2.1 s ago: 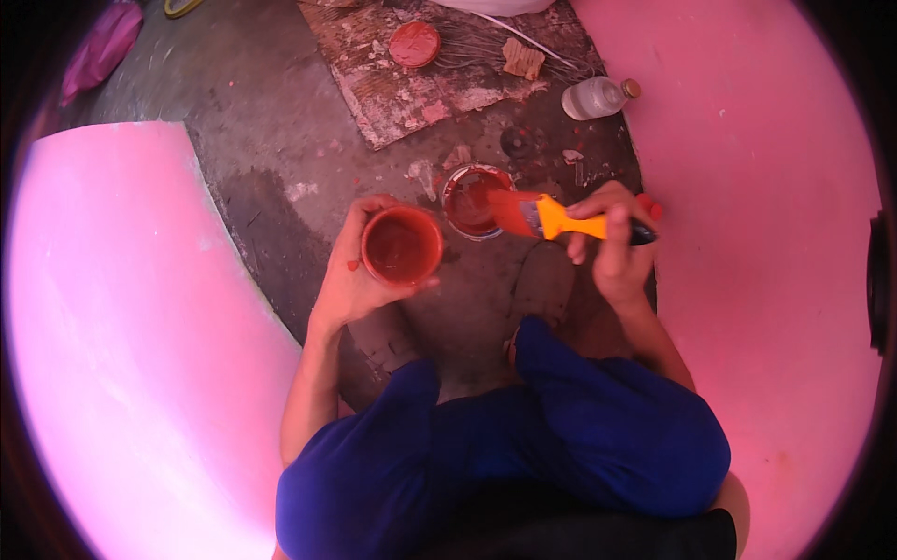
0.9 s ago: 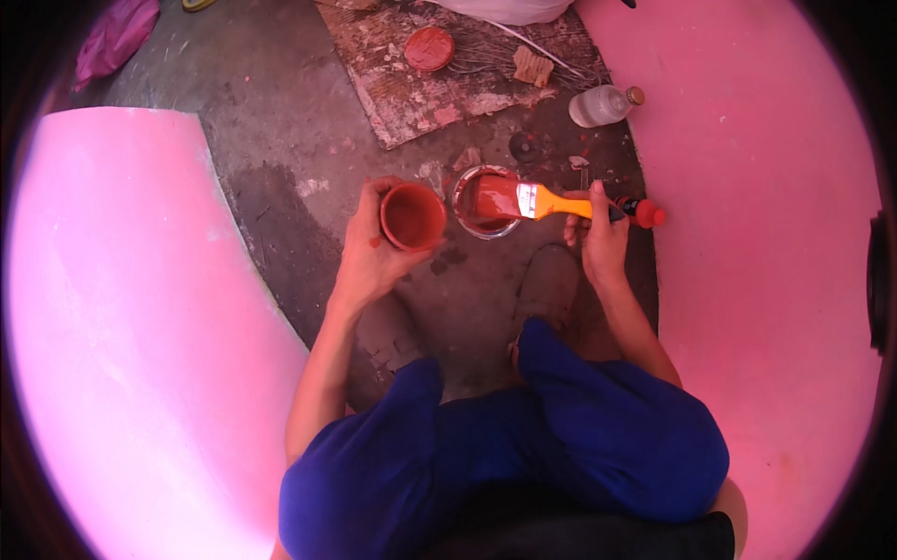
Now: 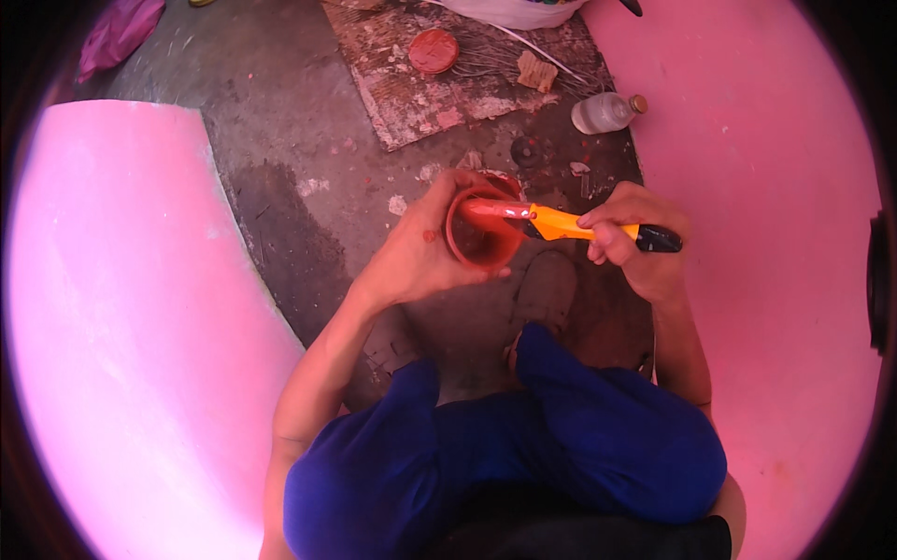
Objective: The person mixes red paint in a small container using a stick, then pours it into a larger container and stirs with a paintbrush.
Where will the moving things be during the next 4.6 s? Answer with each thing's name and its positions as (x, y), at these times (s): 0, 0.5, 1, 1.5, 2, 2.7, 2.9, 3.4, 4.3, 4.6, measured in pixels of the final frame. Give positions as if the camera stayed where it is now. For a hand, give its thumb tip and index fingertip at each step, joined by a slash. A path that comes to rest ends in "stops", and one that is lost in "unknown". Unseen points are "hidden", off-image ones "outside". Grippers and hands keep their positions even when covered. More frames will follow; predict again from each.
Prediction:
small red paint cup: (484, 230) (475, 222) (475, 234) (468, 240) (468, 242) (468, 237) (471, 233) (490, 243) (481, 249) (480, 248)
yellow-handled paintbrush with red paint: (563, 224) (559, 234) (564, 242) (579, 246) (587, 247) (626, 234) (626, 226) (574, 223) (601, 224) (618, 225)
left hand: (503, 277)/(488, 183) (499, 271)/(470, 169) (505, 272)/(475, 183) (499, 284)/(465, 191) (497, 276)/(467, 195) (493, 270)/(461, 192) (492, 262)/(465, 190) (516, 267)/(495, 199) (510, 268)/(480, 204) (504, 267)/(476, 205)
right hand: (590, 231)/(580, 212) (583, 264)/(575, 231) (589, 253)/(587, 236) (607, 257)/(607, 243) (614, 257)/(618, 247) (660, 235)/(656, 225) (671, 200)/(656, 213) (640, 158)/(599, 204) (678, 173)/(630, 216) (697, 178)/(650, 216)

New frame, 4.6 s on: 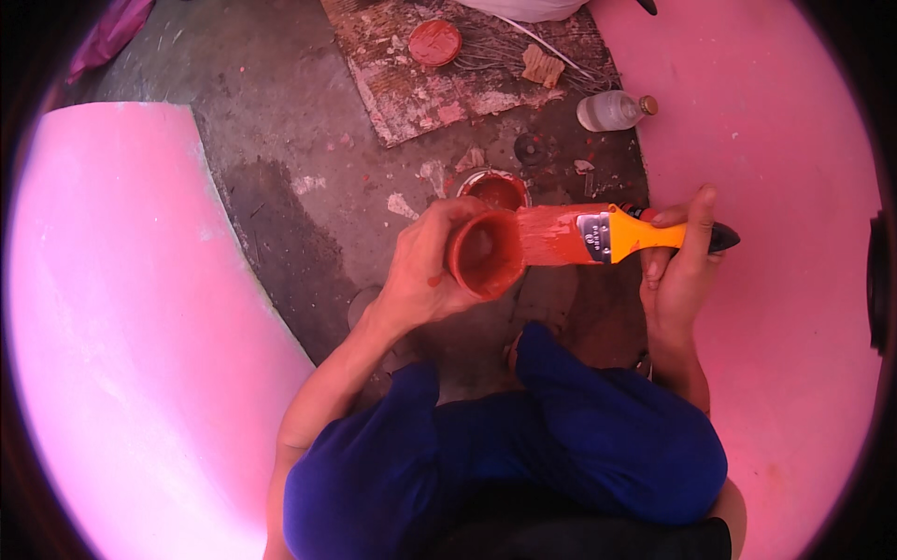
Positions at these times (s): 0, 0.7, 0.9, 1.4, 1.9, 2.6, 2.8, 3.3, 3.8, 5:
small red paint cup: (486, 255) (488, 244) (487, 249) (481, 257) (488, 241) (495, 264) (495, 265) (508, 280) (506, 289) (488, 270)
yellow-handled paintbrush with red paint: (628, 235) (579, 252) (578, 256) (606, 264) (613, 239) (597, 246) (610, 244) (584, 247) (594, 250) (578, 283)
left hand: (510, 274)/(483, 211) (515, 288)/(492, 197) (510, 300)/(490, 196) (510, 294)/(484, 206) (513, 273)/(492, 197) (522, 281)/(500, 219) (518, 283)/(497, 221) (506, 316)/(516, 234) (507, 324)/(518, 248) (492, 321)/(499, 223)
right hand: (710, 192)/(660, 227) (616, 266)/(608, 254) (614, 275)/(603, 263) (646, 284)/(635, 273) (672, 196)/(642, 221) (658, 194)/(628, 230) (674, 194)/(643, 226) (603, 183)/(602, 230) (629, 182)/(615, 226) (607, 308)/(612, 284)

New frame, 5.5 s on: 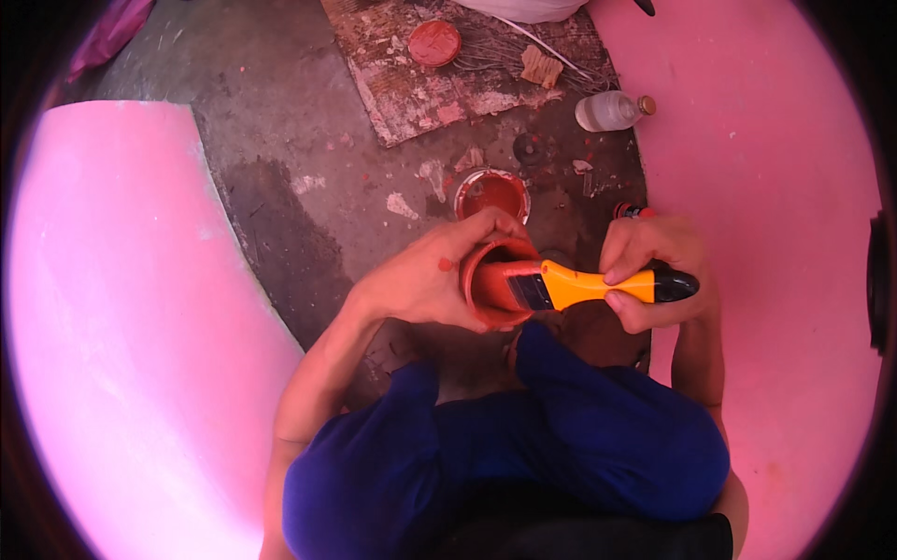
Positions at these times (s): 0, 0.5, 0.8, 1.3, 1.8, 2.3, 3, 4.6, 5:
small red paint cup: (500, 284) (497, 304) (489, 303) (490, 277) (477, 273) (495, 256) (490, 259) (499, 324) (490, 325)
yellow-handled paintbrush with red paint: (575, 286) (587, 289) (614, 282) (579, 267) (624, 253) (592, 236) (618, 223) (577, 291) (586, 291)
left hand: (502, 330)/(519, 246) (495, 347)/(517, 266) (483, 350)/(509, 261) (490, 321)/(503, 233) (477, 321)/(487, 230) (508, 287)/(503, 214) (497, 294)/(490, 219) (474, 377)/(533, 291) (464, 368)/(518, 294)
right hand: (608, 305)/(621, 280) (619, 304)/(634, 280) (647, 295)/(662, 273) (609, 281)/(626, 258) (661, 269)/(650, 240) (658, 176)/(611, 212) (688, 171)/(645, 203) (619, 275)/(604, 274) (630, 276)/(617, 276)

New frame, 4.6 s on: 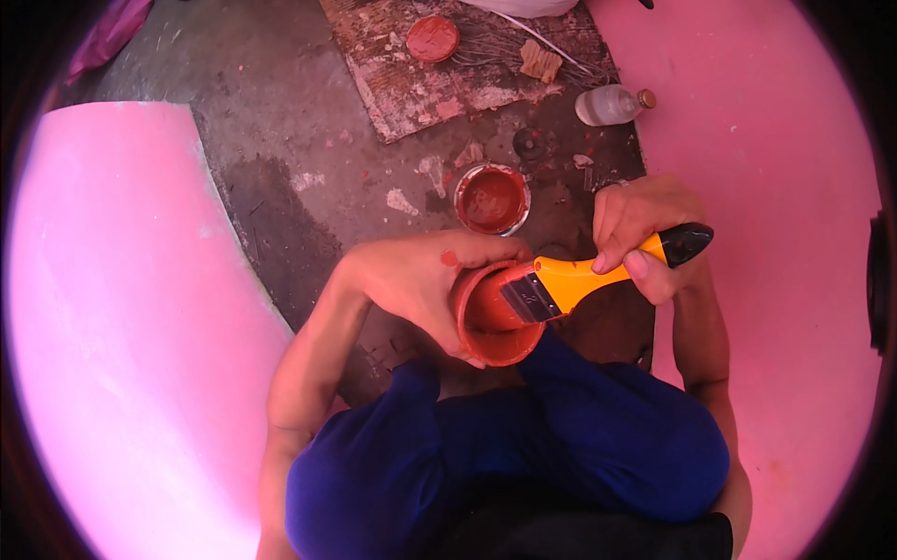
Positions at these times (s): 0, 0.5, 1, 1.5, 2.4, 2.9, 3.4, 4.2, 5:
small red paint cup: (499, 315) (490, 316) (486, 302) (480, 305) (362, 249) (326, 232) (302, 236) (321, 229) (330, 233)
yellow-handled paintbrush with red paint: (577, 281) (587, 281) (606, 286) (617, 269) (667, 186) (547, 89) (513, 63) (506, 61) (612, 185)
round red paint can lid: (432, 39) (432, 39) (432, 39) (432, 39) (432, 39) (432, 39) (432, 39) (429, 36) (537, 160)
left hand: (473, 369)/(533, 281) (463, 359)/(518, 285) (475, 354)/(521, 279) (466, 357)/(511, 275) (400, 299)/(371, 199) (370, 261)/(321, 190) (349, 262)/(302, 195) (362, 257)/(316, 188) (371, 265)/(326, 192)
right hand: (620, 266)/(605, 264) (631, 267)/(618, 267) (652, 272)/(640, 272) (675, 263)/(659, 259) (741, 202)/(690, 178) (494, 50)/(511, 57) (469, 33)/(476, 40) (457, 29)/(466, 35) (565, 152)/(571, 159)

